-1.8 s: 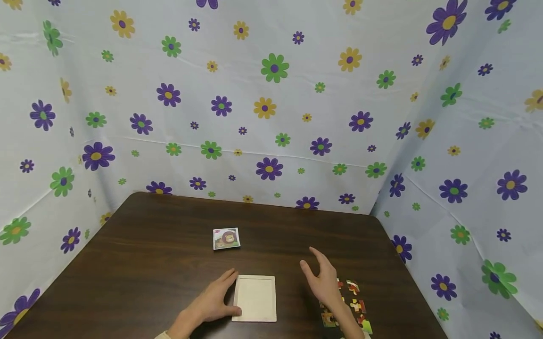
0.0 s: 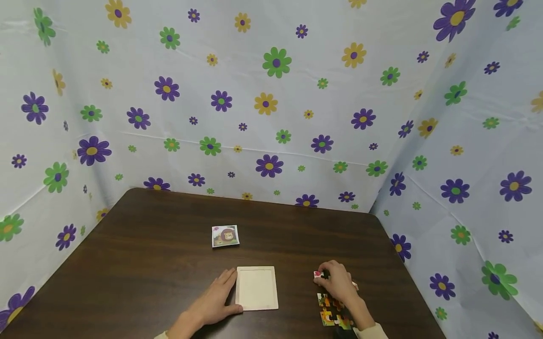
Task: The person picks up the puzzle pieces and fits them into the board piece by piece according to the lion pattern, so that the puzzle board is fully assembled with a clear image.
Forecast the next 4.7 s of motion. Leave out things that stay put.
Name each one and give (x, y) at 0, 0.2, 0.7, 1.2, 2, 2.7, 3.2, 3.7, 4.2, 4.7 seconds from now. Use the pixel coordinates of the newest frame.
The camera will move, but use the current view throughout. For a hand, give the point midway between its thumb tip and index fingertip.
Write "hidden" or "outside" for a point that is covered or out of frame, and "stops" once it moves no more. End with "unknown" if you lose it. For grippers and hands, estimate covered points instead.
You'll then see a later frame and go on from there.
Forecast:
white puzzle piece with pink mark: (319, 276) (320, 274) (273, 267) (251, 279) (248, 276) (246, 275) stops
right hand: (316, 280) (318, 278) (275, 271) (250, 278) (247, 280) (245, 279) (246, 277) (243, 281) (265, 254) (330, 269)

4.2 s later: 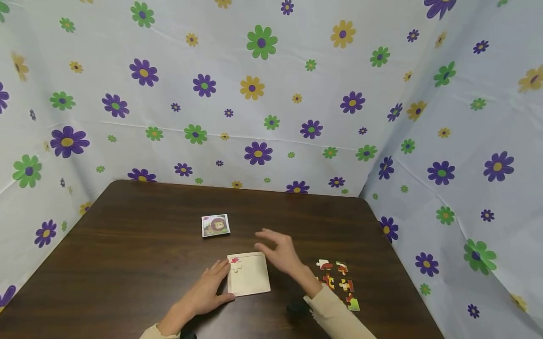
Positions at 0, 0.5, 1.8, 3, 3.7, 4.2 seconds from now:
white puzzle piece with brown mane arc: (325, 265) (323, 263) (309, 244) (248, 260) stops
right hand: (255, 244) (320, 255) (308, 247) (245, 259) (243, 262) (244, 265)

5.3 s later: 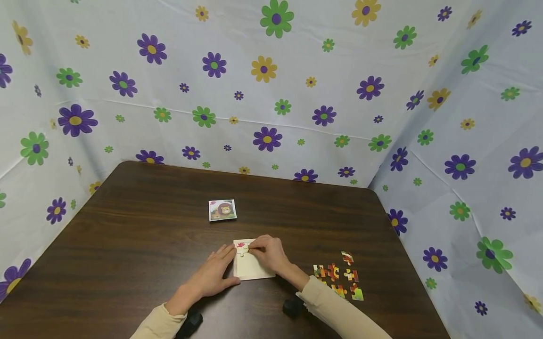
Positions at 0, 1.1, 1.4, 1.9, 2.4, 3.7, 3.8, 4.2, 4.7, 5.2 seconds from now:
brown, white and dark green corner puzzle piece: (347, 257) (347, 257) (347, 257) (347, 257) (347, 257) (347, 249) (338, 242) (309, 226) (277, 241) (266, 250)
right hand: (247, 252) (246, 252) (248, 253) (248, 249) (305, 232) (347, 249) (341, 242) (312, 225) (279, 240) (268, 249)

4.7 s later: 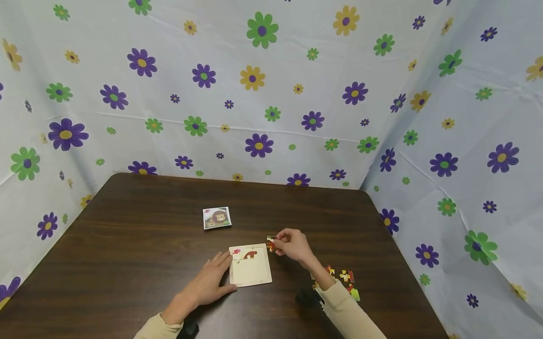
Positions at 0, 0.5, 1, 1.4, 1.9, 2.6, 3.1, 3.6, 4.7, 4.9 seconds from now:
brown, white and dark green corner puzzle piece: (271, 244) (260, 254) stops
white, green and orange edge puzzle piece: (315, 273) (315, 273) (315, 273) (315, 273) (315, 273) (315, 273) (315, 273) (315, 273) (306, 261) (302, 261)
right hand: (274, 244) (263, 253) (256, 255) (253, 253) (254, 255) (254, 257) (254, 258) (257, 248) (307, 263) (302, 263)

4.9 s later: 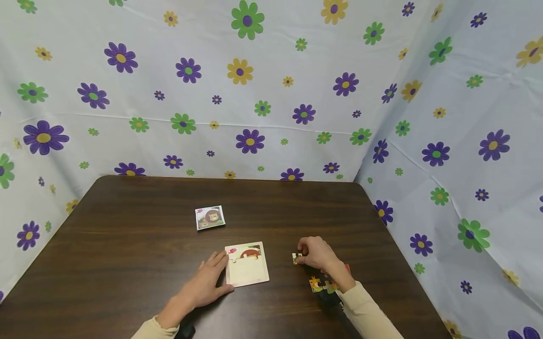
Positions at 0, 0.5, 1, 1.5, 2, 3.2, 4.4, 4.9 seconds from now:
white, green and orange edge puzzle piece: (298, 258) (299, 259) (297, 257) (259, 255) (237, 264) (233, 264) stops
right hand: (297, 260) (299, 261) (297, 260) (257, 255) (238, 262) (231, 265) (230, 271) (233, 270)

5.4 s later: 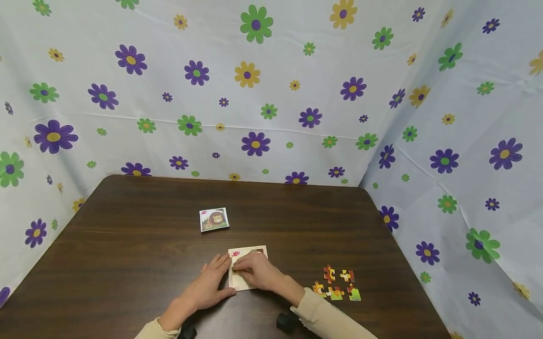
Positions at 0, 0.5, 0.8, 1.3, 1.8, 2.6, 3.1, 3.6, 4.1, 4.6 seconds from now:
red-brown and yellow lion face puzzle piece: (329, 274) (329, 274) (329, 274) (329, 273) (322, 262) (266, 254) (251, 262) stops
right hand: (233, 275) (239, 267) (288, 239) (329, 275) (323, 267) (267, 253) (253, 264) (246, 264) (243, 269) (241, 266)

